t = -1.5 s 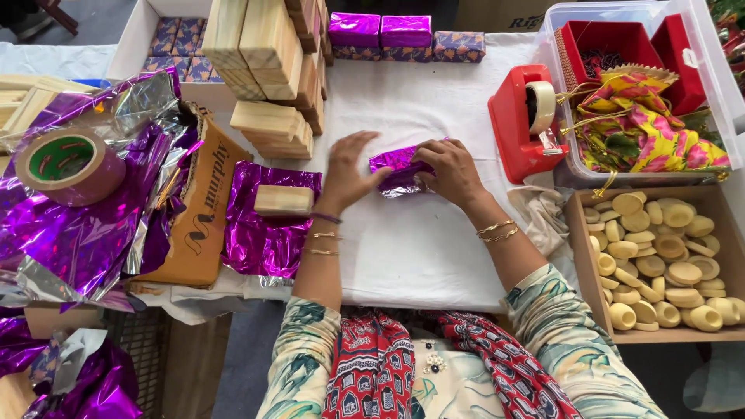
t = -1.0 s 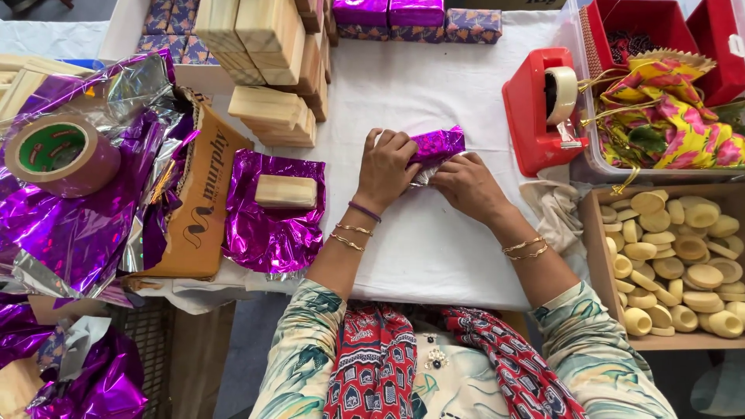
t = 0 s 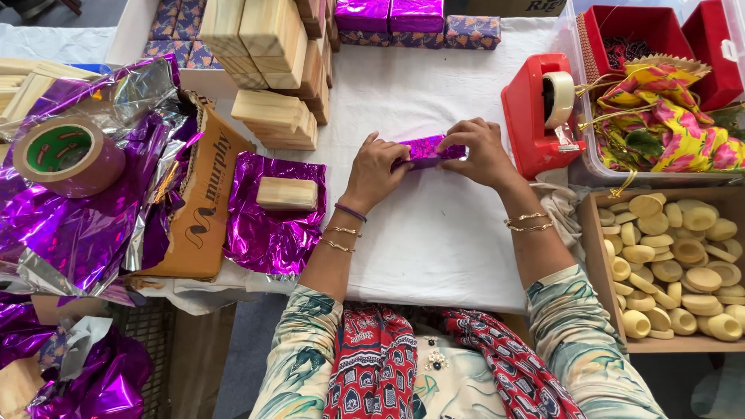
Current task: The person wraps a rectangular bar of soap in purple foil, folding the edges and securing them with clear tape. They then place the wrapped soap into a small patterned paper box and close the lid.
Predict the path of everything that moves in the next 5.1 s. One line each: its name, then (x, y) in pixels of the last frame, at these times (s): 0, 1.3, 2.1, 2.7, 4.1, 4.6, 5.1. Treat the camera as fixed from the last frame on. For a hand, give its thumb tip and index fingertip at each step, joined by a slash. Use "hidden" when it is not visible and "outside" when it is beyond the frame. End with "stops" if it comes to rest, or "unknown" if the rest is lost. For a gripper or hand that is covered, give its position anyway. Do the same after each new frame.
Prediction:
bar wrapped in purple foil: (426, 151) (418, 153) (416, 153) (425, 153) (429, 155) (416, 155) (420, 166)
left hand: (408, 164)/(408, 155) (409, 160)/(407, 156) (381, 147)/(369, 153) (427, 151)/(403, 112) (425, 153)/(416, 143) (419, 144)/(389, 112) (405, 143)/(379, 165)
right hand: (439, 169)/(441, 151) (431, 154)/(435, 149) (430, 153)/(434, 149) (431, 149)/(441, 140) (439, 134)/(451, 109) (426, 145)/(433, 145) (428, 158)/(442, 161)

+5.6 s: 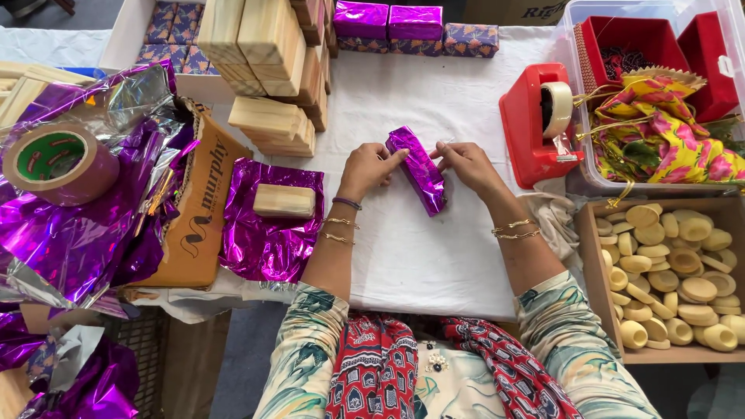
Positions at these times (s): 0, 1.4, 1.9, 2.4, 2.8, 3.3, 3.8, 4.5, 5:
bar wrapped in purple foil: (417, 170) (423, 159) (423, 162) (425, 158) (431, 153) (427, 156) (425, 157) (427, 158) (427, 165)
left hand: (406, 150)/(390, 167) (421, 144)/(417, 142) (418, 139)/(396, 106) (421, 151)/(400, 116) (419, 148)/(413, 123) (424, 152)/(425, 145) (419, 146)/(411, 120) (425, 144)/(427, 123) (428, 148)/(432, 137)
right hand: (437, 145)/(431, 157) (428, 151)/(433, 142) (427, 156)/(433, 145) (430, 152)/(436, 142) (431, 149)/(439, 141) (432, 148)/(438, 142) (432, 152)/(439, 143) (433, 153)/(436, 144) (440, 151)/(437, 136)

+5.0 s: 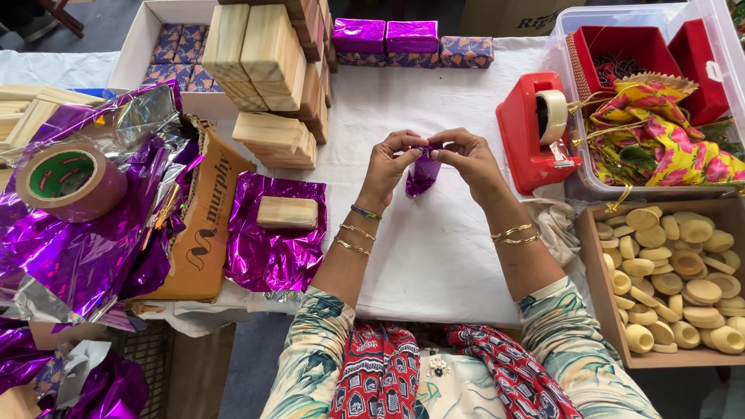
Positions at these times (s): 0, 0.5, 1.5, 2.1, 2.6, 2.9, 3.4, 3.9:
strip of clear tape: hidden hidden (552, 146) (559, 145) (563, 148) (558, 153) (556, 153) (438, 151)
right hand: (434, 154)/(431, 141) (429, 152)/(431, 144) (567, 153)/(572, 152) (562, 149)/(577, 139) (572, 156)/(608, 144) (570, 162)/(603, 148) (567, 170)/(591, 150) (444, 144)/(473, 128)

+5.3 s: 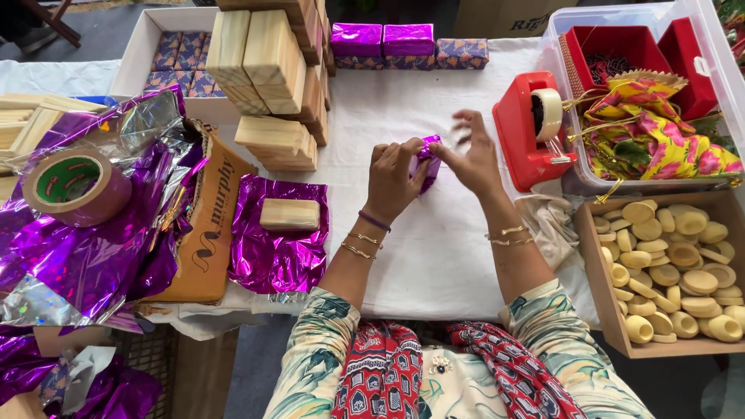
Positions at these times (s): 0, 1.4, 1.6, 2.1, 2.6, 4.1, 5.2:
bar wrapped in purple foil: (427, 162) (423, 157) (418, 158) (412, 161) (415, 160) stops
left hand: (431, 160)/(422, 142) (415, 154)/(412, 140) (414, 150)/(407, 132) (400, 142)/(395, 130) (407, 153)/(378, 120) (423, 161)/(406, 133) (409, 149)/(409, 142)
right hand: (430, 144)/(451, 123) (425, 170)/(427, 142) (425, 172)/(427, 142) (422, 177)/(420, 148) (420, 177)/(420, 149) (426, 147)/(427, 151) (421, 156)/(420, 152)

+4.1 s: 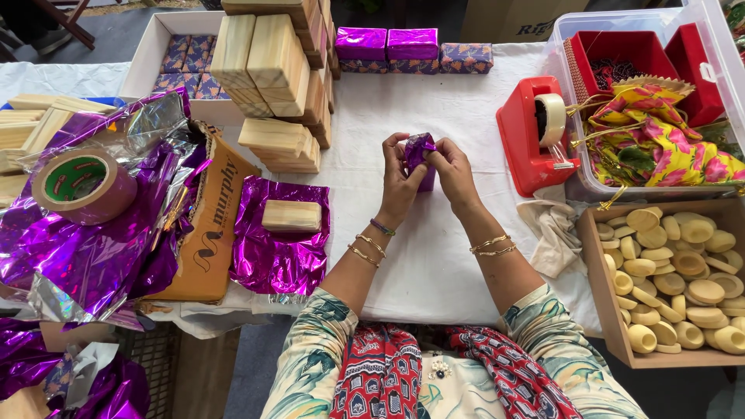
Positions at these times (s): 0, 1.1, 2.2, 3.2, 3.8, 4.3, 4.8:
bar wrapped in purple foil: (420, 162) (421, 165) (420, 167) (419, 174) (418, 178) (424, 167) (412, 176)
left hand: (424, 165)/(407, 136) (411, 152)/(411, 145) (414, 161)/(397, 134) (418, 153)/(418, 145) (415, 161)/(420, 153) (422, 164)/(418, 142) (412, 155)/(409, 140)
right hand: (427, 150)/(428, 155) (422, 160)/(422, 155) (422, 160)/(422, 155) (418, 173)/(426, 161) (414, 178)/(424, 156) (428, 168)/(431, 151) (411, 181)/(412, 165)

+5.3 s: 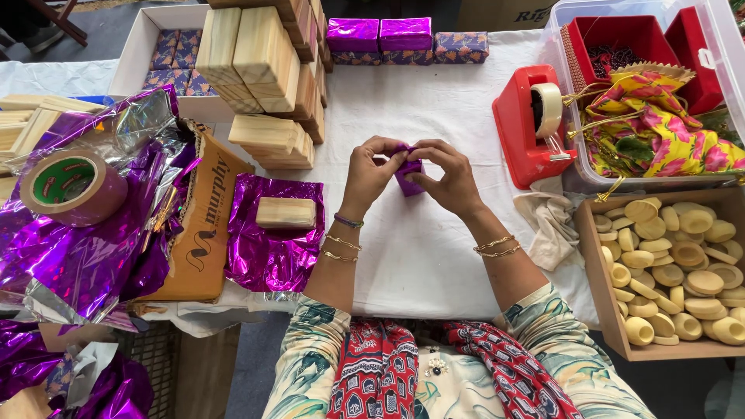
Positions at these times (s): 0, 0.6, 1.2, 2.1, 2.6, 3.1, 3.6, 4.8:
strip of clear tape: hidden hidden (552, 144) (557, 147) (557, 135) (560, 148) (557, 149) (429, 159)
left hand: (405, 152)/(406, 144) (419, 172)/(416, 144) (419, 161)/(419, 154) (426, 165)/(408, 142) stops
right hand: (407, 177)/(411, 156) (415, 172)/(417, 157) (414, 168)/(417, 156) (575, 152)/(583, 152) (569, 139)/(574, 141) (574, 160)/(599, 143) (562, 163)/(585, 147) (435, 164)/(453, 152)

